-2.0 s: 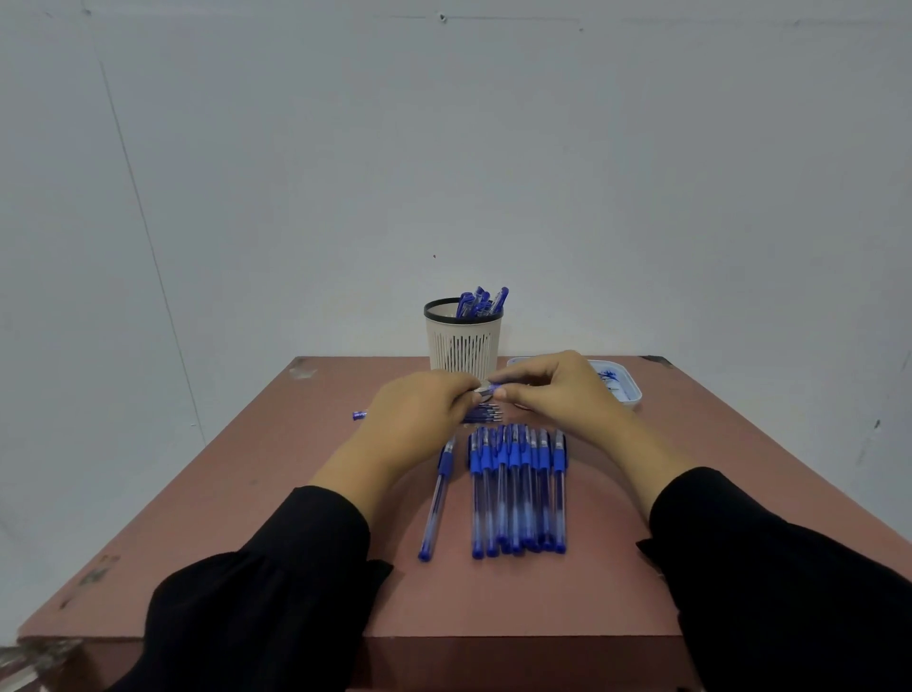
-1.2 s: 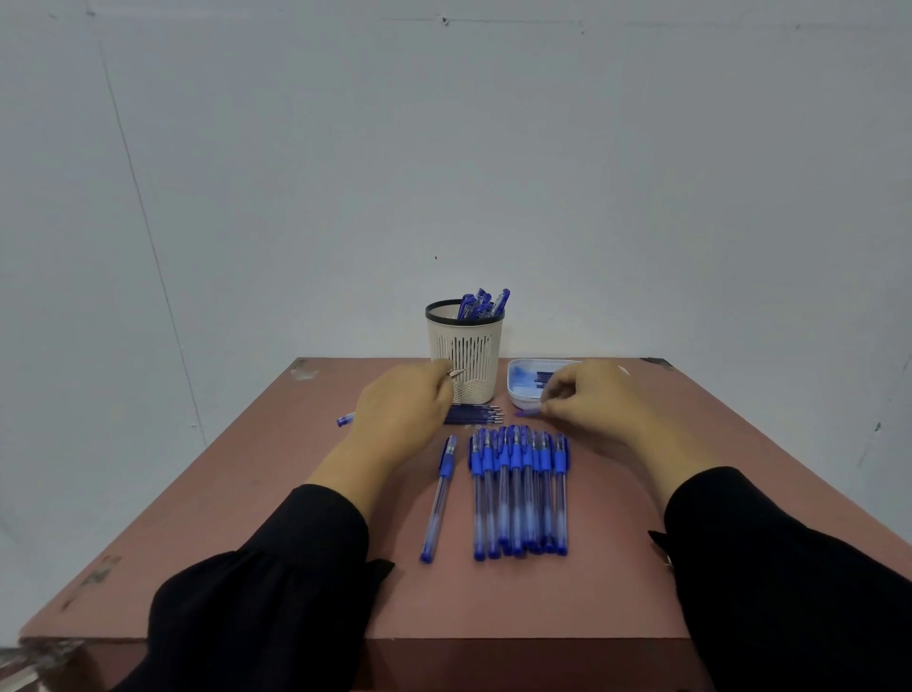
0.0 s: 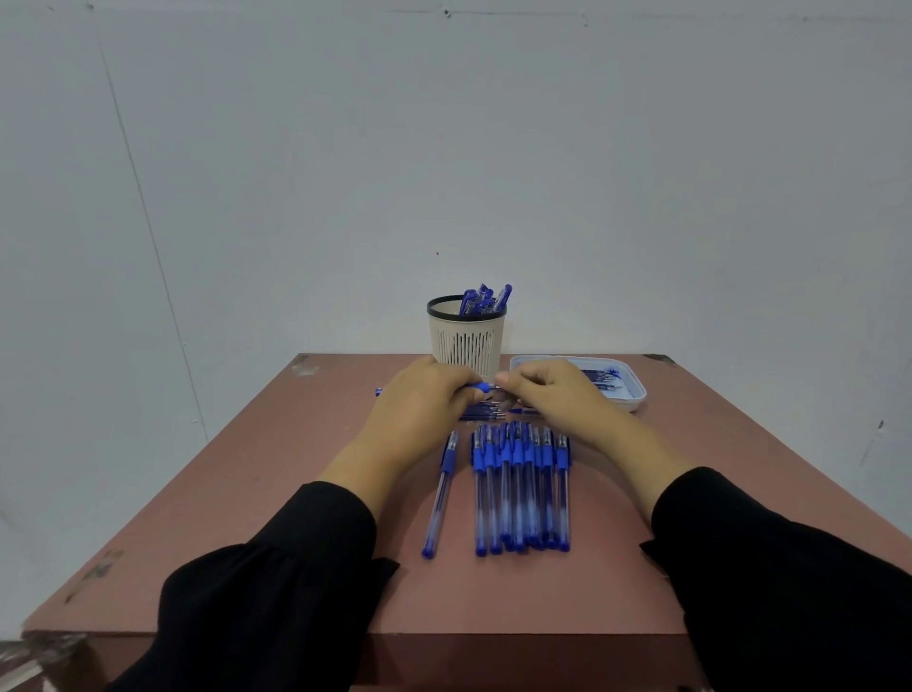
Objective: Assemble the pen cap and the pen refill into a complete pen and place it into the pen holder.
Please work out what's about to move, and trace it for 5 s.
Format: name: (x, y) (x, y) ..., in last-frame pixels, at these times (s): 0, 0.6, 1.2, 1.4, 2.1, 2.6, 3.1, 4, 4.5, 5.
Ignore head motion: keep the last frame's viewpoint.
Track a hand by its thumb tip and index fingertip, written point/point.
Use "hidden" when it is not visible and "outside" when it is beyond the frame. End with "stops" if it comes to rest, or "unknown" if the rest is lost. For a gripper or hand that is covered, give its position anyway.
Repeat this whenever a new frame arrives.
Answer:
blue pen with clear barrel: (479, 387) (480, 388) (469, 378) (459, 373) (465, 385) (460, 380) (402, 352) (443, 370) (455, 374) (454, 375)
small metal pen tip: (496, 384) (495, 389) (513, 377) (534, 391) (538, 418) stops
blue ink refill: hidden hidden (482, 378) (473, 370) (480, 384) (489, 381) (462, 389) hidden hidden hidden
left hand: (479, 380)/(482, 380) (478, 379)/(483, 379) (464, 370)/(462, 378) (454, 363)/(455, 372) (451, 376)/(465, 374) (446, 371)/(464, 366) (382, 345)/(396, 338) (430, 359)/(442, 354) (440, 361)/(456, 353) (441, 364)/(455, 355)
right hand: (495, 373)/(490, 393) (494, 388)/(491, 380) (520, 377)/(511, 369) (543, 391)/(527, 390) (532, 389)/(522, 386) (510, 374)/(501, 373) (508, 370)/(500, 373) (549, 360)/(543, 362) (571, 382)/(563, 384) (573, 380)/(569, 383)

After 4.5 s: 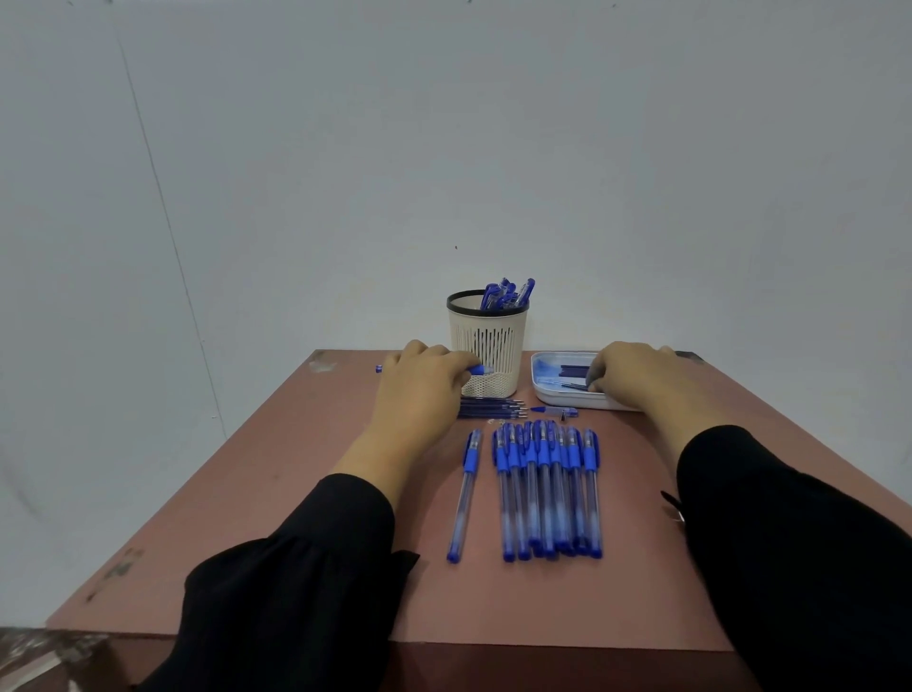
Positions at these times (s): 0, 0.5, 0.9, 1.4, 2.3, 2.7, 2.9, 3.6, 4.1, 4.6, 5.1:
blue ink refill: hidden (579, 385) (553, 347) (525, 365) (527, 367) (528, 371) (529, 371) (525, 371) (526, 362) (525, 359) (504, 374)
right hand: (595, 380)/(587, 382) (598, 378)/(594, 381) (578, 338)/(558, 335) (547, 357)/(523, 351) (549, 357)/(526, 353) (547, 358)/(523, 354) (548, 359)/(523, 357) (544, 359)/(521, 358) (540, 355)/(519, 353) (559, 361)/(555, 345) (550, 374)/(544, 373)

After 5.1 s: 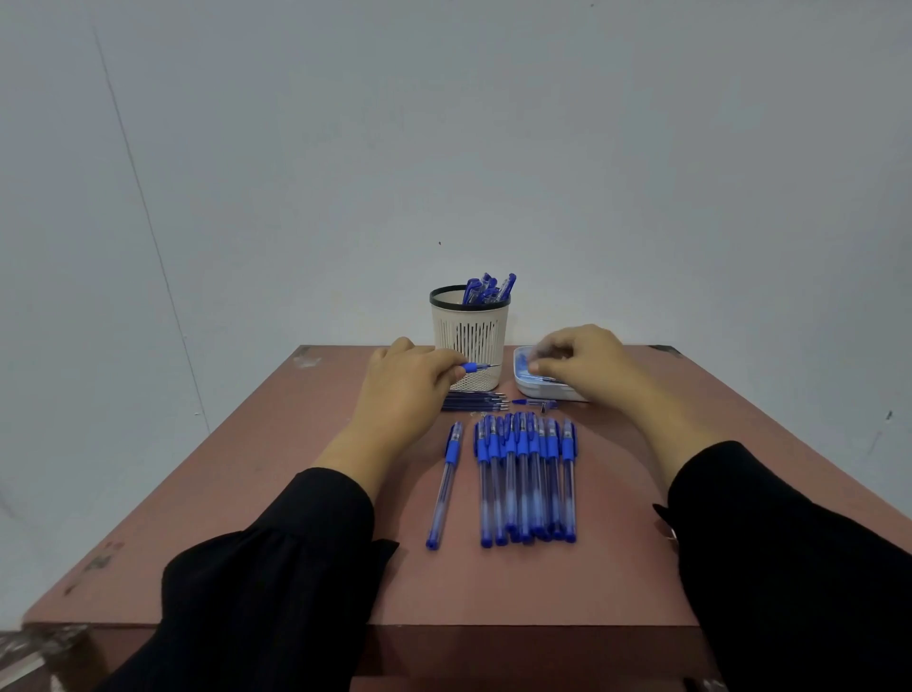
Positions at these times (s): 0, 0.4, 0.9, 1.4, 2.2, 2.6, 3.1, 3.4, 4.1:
clear and blue pen cap: (533, 402) (533, 402) (533, 402) (533, 402) (533, 402) (530, 402) (532, 400) (507, 373) (502, 368)
small metal pen tip: (543, 408) (530, 390) (494, 367) (495, 363) (498, 365) (492, 364) (492, 368) (490, 369) hidden
right hand: (530, 367)/(525, 366) (530, 383)/(530, 386) (499, 357)/(492, 376) (494, 352)/(494, 378) (495, 353)/(496, 373) (531, 394)/(529, 404) (540, 400)/(539, 402) (514, 378)/(513, 374) (501, 374)/(492, 355)

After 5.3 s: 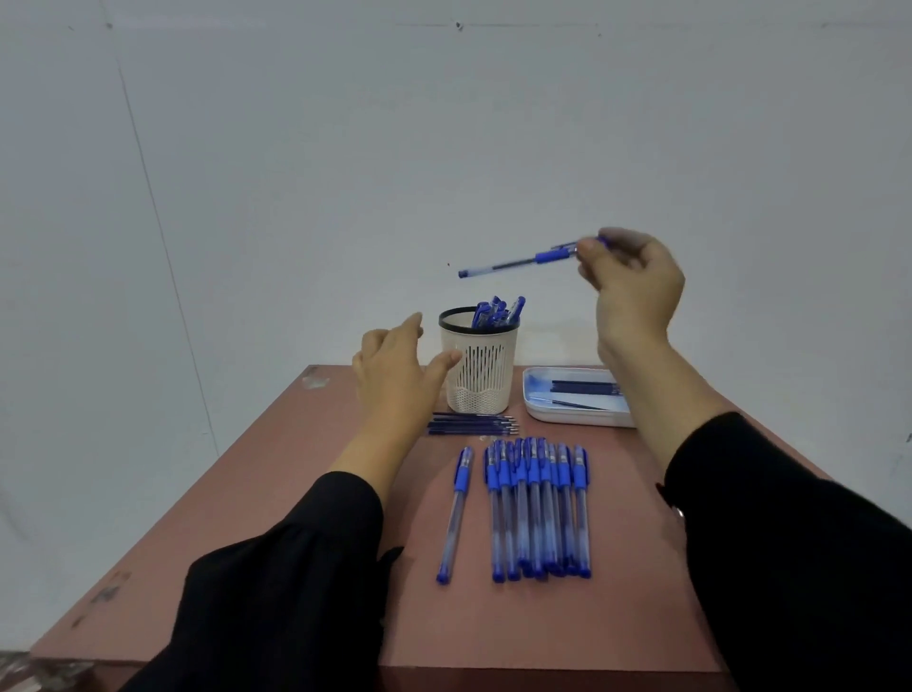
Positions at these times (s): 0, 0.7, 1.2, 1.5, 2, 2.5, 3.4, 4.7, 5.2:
blue pen with clear barrel: (536, 258) (495, 304) stops
clear and blue pen cap: (581, 245) (496, 292) hidden hidden hidden hidden hidden hidden hidden
blue pen with clear barrel: (455, 515) (455, 515) (456, 520) (428, 485) (474, 421) (483, 411) (482, 396) stops
clear and blue pen cap: hidden hidden hidden (461, 438) (495, 420) (511, 413) (557, 432) stops
small metal pen tip: hidden hidden hidden hidden hidden hidden (503, 395) (512, 400) (538, 389)
left hand: (456, 345)/(415, 310) (473, 356)/(440, 332) (490, 463)/(453, 476) (461, 440)/(445, 454) (479, 414)/(490, 413) (498, 400)/(506, 388) (478, 394)/(485, 374) (487, 395)/(486, 397) (476, 390)/(474, 396)
right hand: (582, 246)/(600, 235) (502, 299)/(498, 293) (516, 390)/(516, 417) (511, 395)/(509, 417) (500, 408)/(488, 395) (518, 402)/(508, 396) (535, 376)/(532, 393) (511, 386)/(508, 404) (542, 388)/(535, 380)

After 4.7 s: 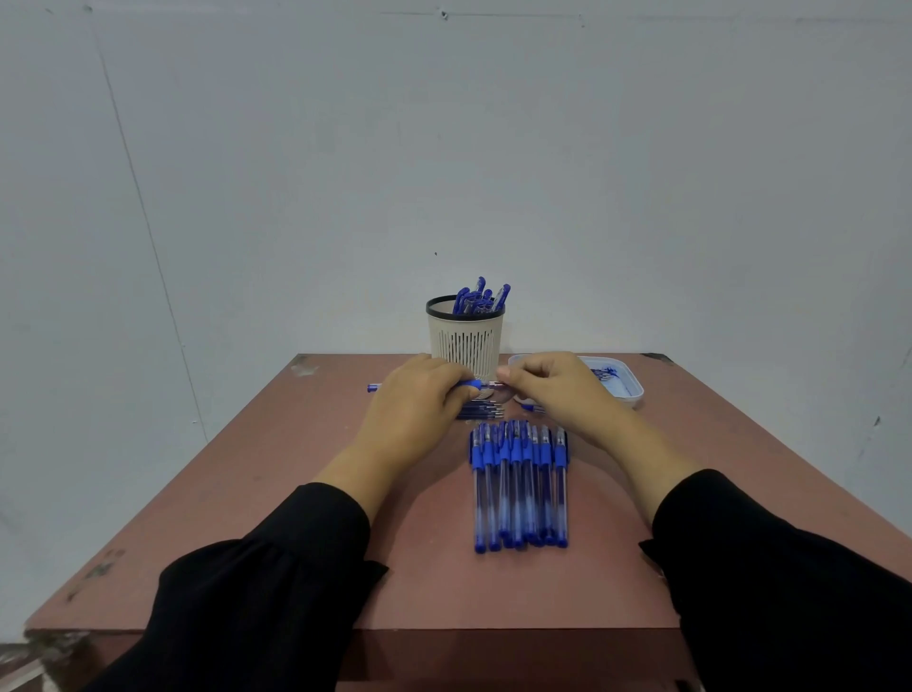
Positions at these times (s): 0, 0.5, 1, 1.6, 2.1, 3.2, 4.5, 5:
blue pen with clear barrel: (472, 384) (466, 380) (464, 380) (472, 385) (473, 384) (415, 359) (461, 376) (460, 375)
small metal pen tip: (494, 382) (520, 372) (540, 417) stops
blue ink refill: hidden (483, 379) (481, 380) (488, 385) (488, 384) (454, 400) hidden hidden
left hand: (472, 378)/(471, 381) (461, 374)/(459, 380) (461, 375)/(457, 381) (458, 381)/(469, 375) (462, 381)/(472, 371) (403, 349)/(411, 344) (453, 366)/(464, 359) (452, 367)/(463, 359)
right hand: (495, 370)/(492, 388) (525, 372)/(518, 364) (545, 415)/(536, 416) (501, 376)/(493, 365) (490, 375)/(484, 361) (480, 386)/(475, 386) (572, 380)/(570, 380) (568, 373)/(565, 371)

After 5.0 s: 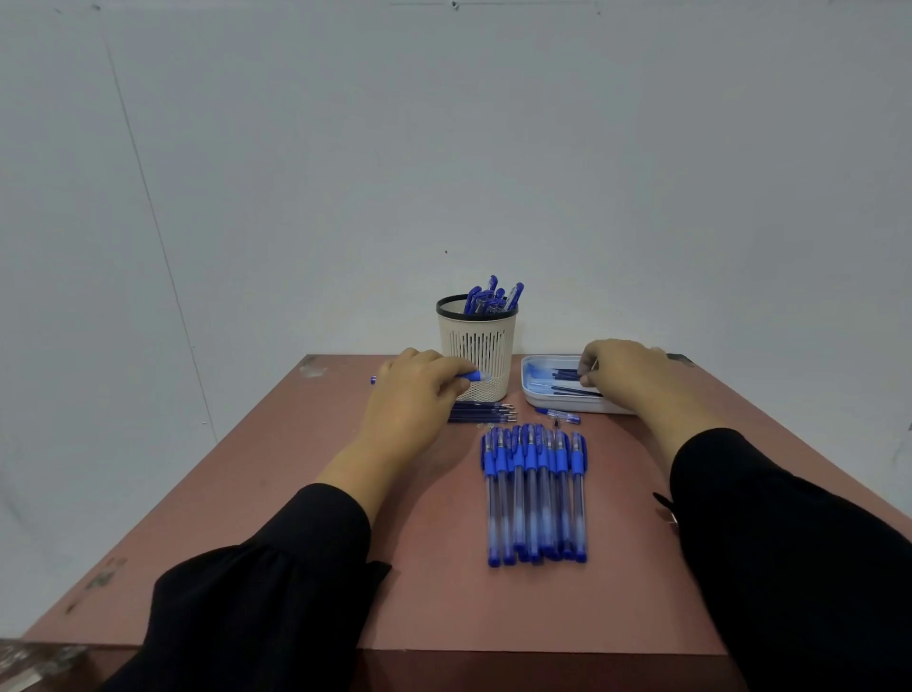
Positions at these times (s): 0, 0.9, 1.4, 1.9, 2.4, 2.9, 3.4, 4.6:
small metal pen tip: (556, 424) (556, 424) (556, 424) (556, 424) (556, 424) (556, 424) (556, 424) (504, 375)
blue ink refill: (573, 380) (520, 368) (522, 369) (522, 370) (500, 380) (504, 376) (496, 381) hidden
right hand: (584, 374)/(580, 373) (542, 364)/(523, 361) (543, 365)/(524, 362) (542, 364)/(523, 363) (516, 377)/(492, 359) (529, 374)/(524, 378) (545, 390)/(541, 391) (503, 356)/(502, 388)

